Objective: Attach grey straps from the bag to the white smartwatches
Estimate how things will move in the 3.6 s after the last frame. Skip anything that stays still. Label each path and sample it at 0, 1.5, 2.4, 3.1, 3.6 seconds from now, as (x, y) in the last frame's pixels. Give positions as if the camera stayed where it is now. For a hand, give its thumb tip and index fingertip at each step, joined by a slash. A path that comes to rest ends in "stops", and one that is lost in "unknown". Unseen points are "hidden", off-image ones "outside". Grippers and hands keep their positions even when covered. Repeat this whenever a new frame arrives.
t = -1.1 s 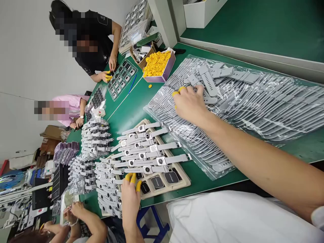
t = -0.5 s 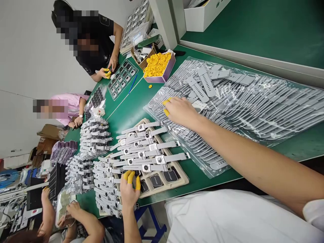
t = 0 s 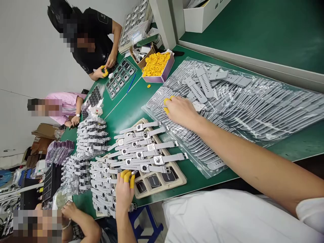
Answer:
white smartwatch: (133, 173) (147, 128) (146, 131) (147, 127) (148, 125)
grey watch strap pair: hidden (150, 130) (151, 132) (156, 129) (159, 126)
left hand: (134, 177)/(134, 173) (147, 132)/(149, 122) (148, 134)/(152, 126) (146, 191)/(129, 138) (159, 165)/(174, 157)
right hand: (167, 107)/(167, 107) (144, 131)/(149, 132) (144, 133)/(152, 133) (147, 123)/(152, 125) (148, 122)/(153, 124)

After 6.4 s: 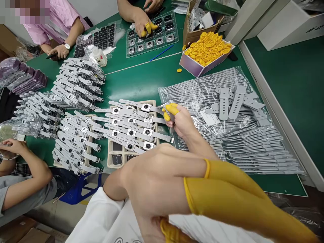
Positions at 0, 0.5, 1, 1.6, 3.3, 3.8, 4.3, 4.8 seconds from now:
white smartwatch: (161, 107) (161, 106) (162, 105) (160, 106) (122, 100) (111, 99) (155, 112) (156, 111)
grey watch strap pair: (170, 115) (170, 115) (170, 114) (167, 115) (141, 108) (138, 106) (160, 117) (163, 117)
right hand: (163, 105)/(166, 111) (163, 105)/(165, 111) (163, 105)/(165, 111) (162, 108)/(167, 110) (152, 111)/(152, 118) (156, 110)/(158, 117) (154, 117)/(157, 121) (158, 113)/(161, 117)

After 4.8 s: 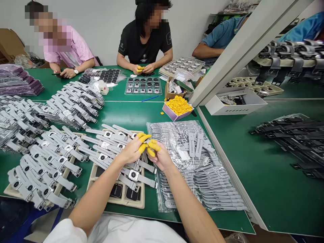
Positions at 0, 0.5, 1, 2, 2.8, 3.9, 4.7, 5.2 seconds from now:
white smartwatch: (146, 141) (146, 142) (146, 142) (98, 171) hidden hidden (100, 170) (100, 170)
white smartwatch: (104, 186) (104, 186) (104, 186) (104, 186) (108, 180) (145, 139) stops
grey watch strap pair: (151, 148) (151, 149) (150, 149) (113, 176) hidden hidden hidden hidden
grey watch strap pair: hidden hidden hidden (191, 137) (175, 137) (165, 137) (151, 145) (152, 145)
left hand: (144, 144)/(152, 136) (144, 146)/(150, 141) (143, 145)/(152, 138) (89, 170)/(96, 171) (110, 180)/(109, 179) (143, 145)/(144, 138) (143, 143)/(152, 135) (145, 143)/(151, 138)
right hand: (148, 143)/(149, 147) (146, 144)/(149, 148) (146, 143)/(148, 147) (185, 138)/(198, 136) (174, 139)/(176, 135) (163, 138)/(163, 137) (150, 144)/(153, 148) (150, 143)/(154, 148)

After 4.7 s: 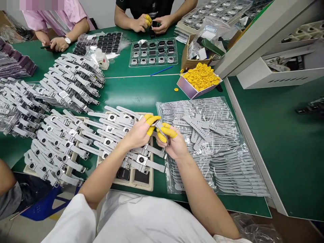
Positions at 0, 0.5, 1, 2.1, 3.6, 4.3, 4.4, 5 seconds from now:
white smartwatch: (154, 124) (155, 125) (154, 125) (139, 116) (153, 125) (154, 126) stops
grey watch strap pair: (161, 130) (162, 130) (160, 130) (156, 134) (159, 137) stops
left hand: (151, 127)/(162, 118) (154, 126)/(161, 121) (153, 127)/(160, 122) (149, 115)/(141, 116) (148, 128)/(160, 120) (148, 129)/(161, 120) (149, 129)/(162, 121) (154, 131)/(163, 123)
right hand: (160, 128)/(163, 133) (160, 127)/(165, 133) (157, 128)/(161, 133) (156, 132)/(150, 140) (157, 130)/(155, 133) (156, 131)/(155, 134) (157, 130)/(156, 134) (158, 129)/(159, 134)

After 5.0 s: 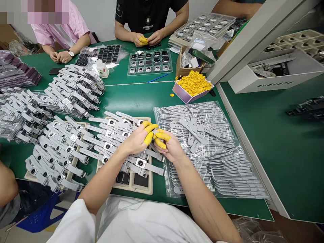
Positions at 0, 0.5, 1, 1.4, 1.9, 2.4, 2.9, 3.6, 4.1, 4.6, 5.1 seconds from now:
white smartwatch: (152, 132) (151, 132) (143, 116) (136, 121) (124, 137) (136, 184) (141, 179) stops
white smartwatch: (123, 178) (123, 178) (123, 178) (123, 178) (123, 178) hidden hidden (120, 179) (117, 168) (153, 125) (156, 128)
grey watch strap pair: (157, 140) (155, 140) (154, 123) (154, 126) (141, 142) (155, 198) (157, 191) stops
grey watch strap pair: hidden hidden hidden hidden hidden (178, 124) (177, 125) (174, 127) (186, 125) (165, 137) (161, 135)
left hand: (151, 134)/(160, 127) (150, 136)/(159, 127) (143, 120)/(146, 107) (122, 123)/(128, 122) (109, 138)/(115, 134) (119, 178)/(130, 179) (127, 170)/(133, 170) (121, 182)/(120, 180) (119, 172)/(121, 165) (152, 127)/(158, 120) (151, 132)/(163, 126)
right hand: (155, 133)/(156, 138) (153, 134)/(155, 139) (156, 128)/(154, 130) (154, 129)/(152, 129) (183, 121)/(192, 113) (179, 125)/(180, 121) (178, 126)/(179, 121) (175, 127)/(175, 123) (183, 121)/(182, 116) (162, 127)/(163, 132) (157, 132)/(158, 137)

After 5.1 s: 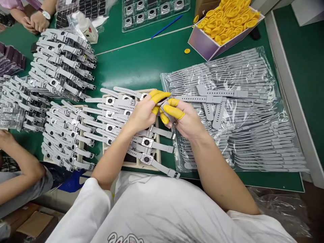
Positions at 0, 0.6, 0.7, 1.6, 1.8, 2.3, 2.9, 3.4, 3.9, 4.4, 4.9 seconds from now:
white smartwatch: (162, 102) (163, 102) (163, 102) (162, 101) (162, 101) (165, 100) (163, 103) (155, 94) (137, 86) (152, 94) (159, 102)
grey watch strap pair: (168, 110) (169, 113) (169, 112) (170, 111) (170, 112) (172, 111) (172, 112) (172, 113) (156, 104) (163, 110) (166, 113)
left hand: (155, 107)/(171, 97) (156, 106)/(171, 97) (155, 106)/(170, 97) (156, 105)/(169, 95) (156, 106)/(171, 94) (162, 104)/(173, 94) (165, 109)/(169, 99) (160, 98)/(161, 86) (145, 89)/(147, 73) (157, 98)/(162, 81) (155, 106)/(172, 94)
right hand: (162, 106)/(164, 112) (163, 106)/(165, 112) (163, 105)/(166, 111) (166, 101)/(167, 107) (167, 103)/(166, 109) (167, 98)/(169, 107) (166, 98)/(170, 109) (167, 98)/(164, 110) (170, 95)/(170, 102) (168, 99)/(173, 103) (159, 108)/(164, 113)

